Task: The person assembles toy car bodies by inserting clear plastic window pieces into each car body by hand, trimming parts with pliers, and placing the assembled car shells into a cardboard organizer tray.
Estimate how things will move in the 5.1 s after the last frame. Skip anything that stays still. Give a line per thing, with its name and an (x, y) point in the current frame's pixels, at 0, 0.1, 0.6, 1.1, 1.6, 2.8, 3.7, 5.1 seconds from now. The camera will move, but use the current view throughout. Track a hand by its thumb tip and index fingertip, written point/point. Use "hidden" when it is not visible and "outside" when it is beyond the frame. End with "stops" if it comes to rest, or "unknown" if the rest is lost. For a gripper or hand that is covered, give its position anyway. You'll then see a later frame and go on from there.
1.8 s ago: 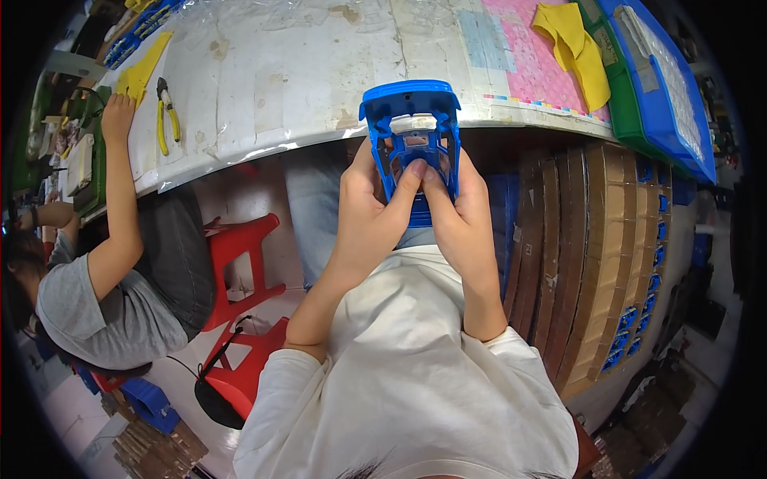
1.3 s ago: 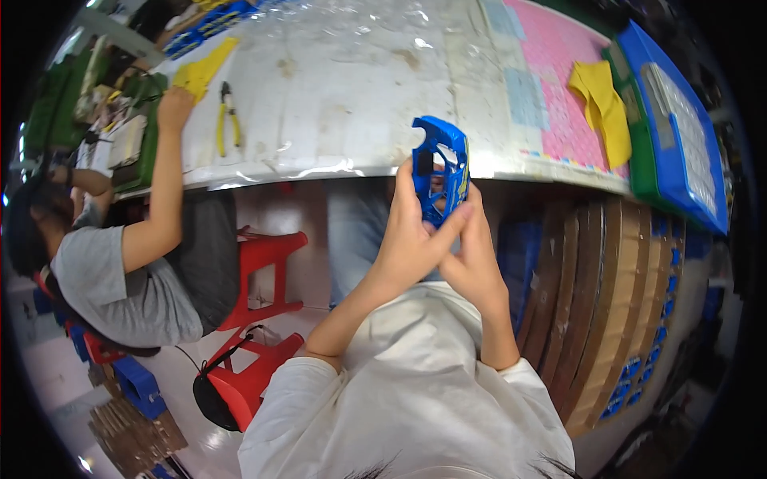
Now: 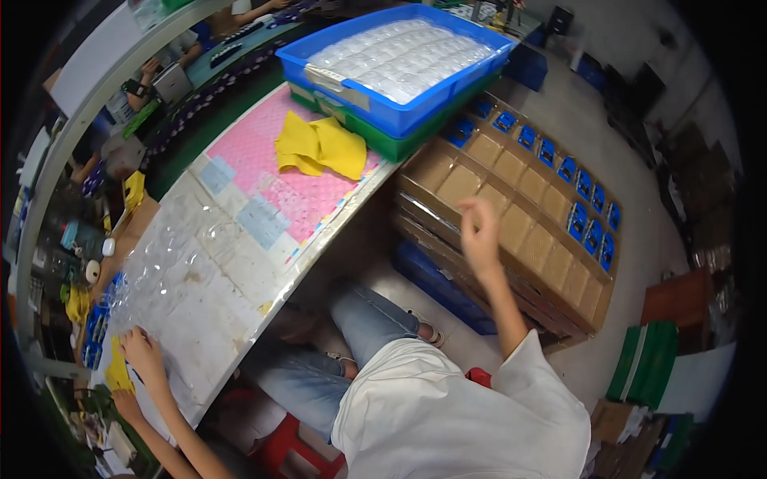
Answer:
blue toy car shell: (459, 132) (459, 132) (471, 122) (489, 113) (482, 281) (256, 295) (246, 307) (251, 309)
clear plastic window piece: hidden hidden (219, 345) (231, 329) (341, 373) (249, 393) (257, 312) (266, 308)
left hand: (147, 340)/(144, 336) (167, 344)/(163, 337) (221, 338)/(210, 332) (245, 331)/(220, 322) (340, 396)/(344, 393) (261, 414)/(256, 417) (276, 337)/(268, 327) (246, 313)/(231, 311)
right hand: (466, 210)/(459, 205) (487, 180)/(483, 174) (458, 120)/(473, 113) (484, 103)/(508, 109) (514, 264)/(476, 235) (257, 314)/(268, 275) (271, 332)/(274, 295) (275, 333)/(279, 296)

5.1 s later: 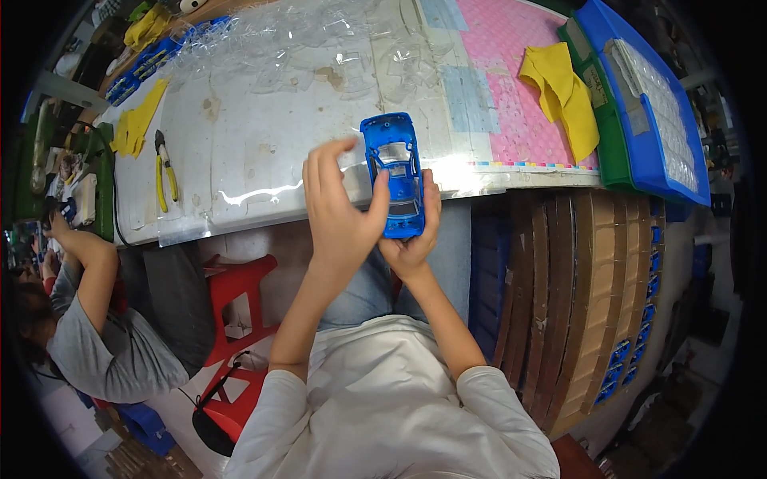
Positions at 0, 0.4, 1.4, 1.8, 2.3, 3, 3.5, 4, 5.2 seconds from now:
blue toy car shell: (393, 175) (390, 204) (378, 217) (370, 209) (379, 210) (342, 224) (378, 236) (184, 156) (124, 157)
clear plastic window piece: (397, 183) (401, 208) (407, 219) (398, 214) (402, 209) (368, 219) (388, 237) hidden hidden
left hand: (381, 173)/(366, 155) (387, 185)/(373, 183) (401, 200)/(390, 186) (389, 192)/(377, 186) (389, 189)/(375, 178) (332, 240)/(386, 185) (347, 235)/(396, 211) (213, 169)/(206, 160) (177, 20)/(173, 22)
right hand: (375, 211)/(430, 188) (405, 257)/(453, 183) (414, 210)/(410, 199) (406, 226)/(400, 201) (412, 221)/(402, 200) (421, 322)/(458, 244) (378, 307)/(390, 238) (384, 321)/(378, 306) (469, 279)/(464, 280)

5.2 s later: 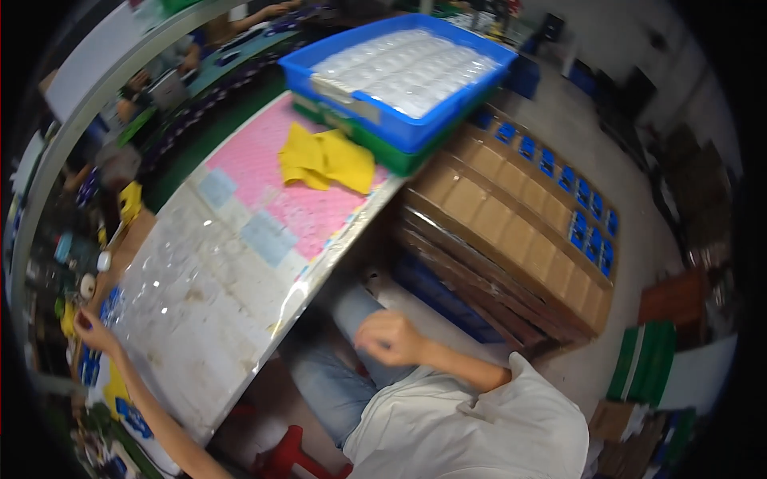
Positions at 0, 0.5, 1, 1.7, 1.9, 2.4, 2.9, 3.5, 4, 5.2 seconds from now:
blue toy car shell: (579, 229) (579, 229) (585, 224) (263, 319) (261, 339) (275, 340) (275, 338) (277, 338) (279, 337) (285, 363)
clear plastic window piece: hidden hidden (231, 358) (247, 367) (263, 374) (285, 360) (281, 344) (283, 339) (285, 336) (286, 363)
left hand: (81, 320)/(80, 321) (261, 373)/(249, 360) (232, 384)/(227, 385) (274, 375)/(252, 368) (269, 387)/(263, 379) (309, 389)/(298, 376) (307, 370)/(296, 356) (307, 371)/(294, 355) (312, 355)/(292, 346) (277, 355)/(269, 358)
right hand: (368, 341)/(367, 345) (566, 206)/(577, 210) (575, 200)/(594, 196) (284, 310)/(305, 265) (281, 353)/(291, 307) (294, 365)/(298, 315) (294, 361)/(298, 316) (295, 361)/(299, 317) (296, 361)/(300, 319) (288, 354)/(281, 350)

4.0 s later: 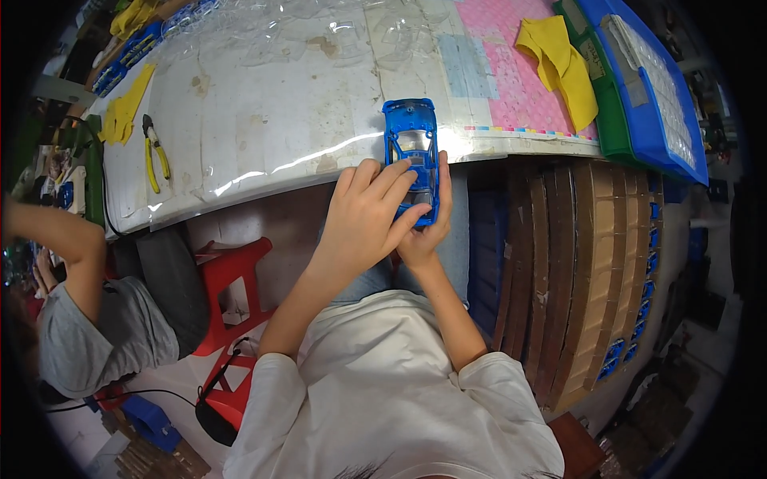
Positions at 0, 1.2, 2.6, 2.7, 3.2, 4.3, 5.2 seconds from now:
blue toy car shell: (412, 162) (414, 197) (398, 191) (397, 189) (385, 185) (110, 152) hidden
clear plastic window piece: (415, 166) (414, 197) (404, 195) (404, 193) (389, 185) hidden hidden
yellow-handled pliers: (153, 151) (153, 151) (153, 151) (153, 151) (153, 151) (150, 138) (184, 116)
left hand: (421, 210)/(409, 182) (404, 178)/(390, 172) (392, 172)/(380, 163) (393, 169)/(380, 160) (427, 212)/(349, 145) (174, 136)/(150, 136) (170, 18)/(175, 19)
right hand: (386, 198)/(442, 167) (424, 191)/(417, 179) (409, 209)/(403, 191) (412, 206)/(404, 189) (397, 210)/(401, 182) (368, 232)/(364, 201) (541, 250)/(541, 243)

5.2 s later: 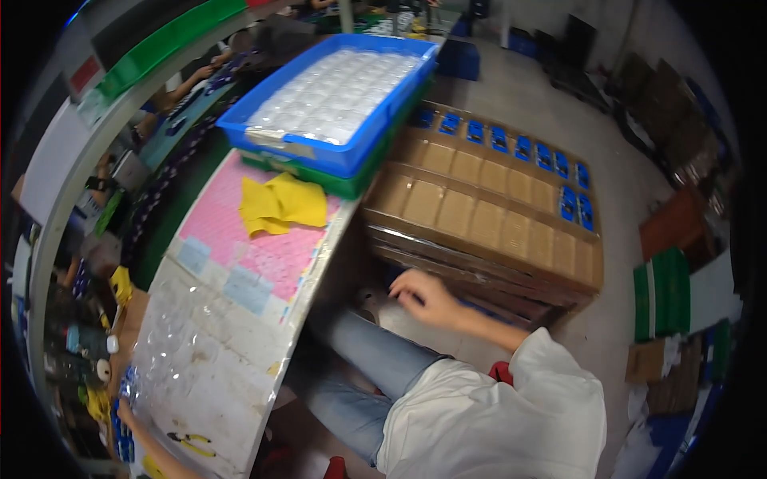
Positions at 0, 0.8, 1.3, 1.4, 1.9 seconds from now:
blue toy car shell: (568, 204) (579, 178) (320, 288) (267, 321) (260, 361)
clear plastic window piece: hidden (238, 368) (240, 375) (240, 368) (271, 390)
left hand: (122, 393)/(126, 391) (249, 394)/(243, 384) (252, 380)/(236, 379) (272, 381)/(247, 378) (291, 402)/(283, 394)
right hand: (407, 295)/(401, 293) (572, 169)/(586, 169) (345, 265)/(340, 221) (294, 306)/(289, 258) (295, 375)/(281, 330)

